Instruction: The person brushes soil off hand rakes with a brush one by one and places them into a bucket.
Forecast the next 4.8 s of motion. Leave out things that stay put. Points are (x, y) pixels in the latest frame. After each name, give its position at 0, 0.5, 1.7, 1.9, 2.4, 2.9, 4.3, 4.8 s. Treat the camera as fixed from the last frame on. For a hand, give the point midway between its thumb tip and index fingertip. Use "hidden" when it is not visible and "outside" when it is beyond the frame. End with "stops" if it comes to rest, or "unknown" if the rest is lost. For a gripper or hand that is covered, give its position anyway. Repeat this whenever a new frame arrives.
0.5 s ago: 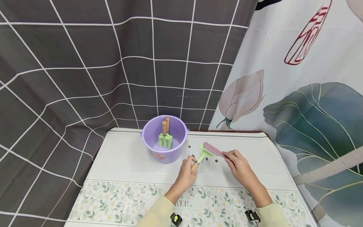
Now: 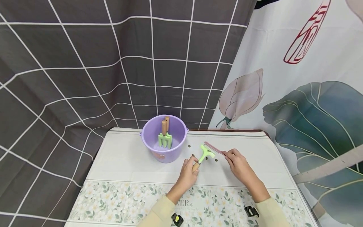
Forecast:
green hand rake with wooden handle: (202, 158) (201, 158) (203, 158) (204, 158) (204, 159) (203, 158) (202, 157) (197, 150)
pink brush: (216, 150) (219, 148) (218, 146) (216, 145) (214, 148) (220, 151) (224, 153) (225, 154)
left hand: (201, 167) (200, 168) (202, 168) (203, 168) (204, 169) (202, 167) (201, 167) (196, 160)
right hand: (226, 155) (230, 153) (228, 151) (227, 151) (224, 154) (230, 157) (234, 159) (235, 161)

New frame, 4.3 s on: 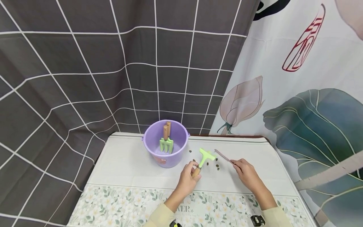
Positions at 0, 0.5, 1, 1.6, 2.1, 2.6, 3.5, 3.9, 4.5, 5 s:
green hand rake with wooden handle: (203, 161) (198, 155) (187, 146) (169, 139) (164, 140) (161, 142) stops
pink brush: (225, 158) (226, 159) (227, 159) (228, 163) (228, 164) (228, 165) (228, 165) (229, 166) stops
left hand: (202, 172) (197, 165) (185, 155) (166, 149) (159, 145) (160, 143) (162, 134) (163, 130) (161, 136) (163, 136)
right hand: (235, 164) (236, 166) (237, 166) (238, 170) (239, 171) (239, 171) (239, 171) (240, 172) stops

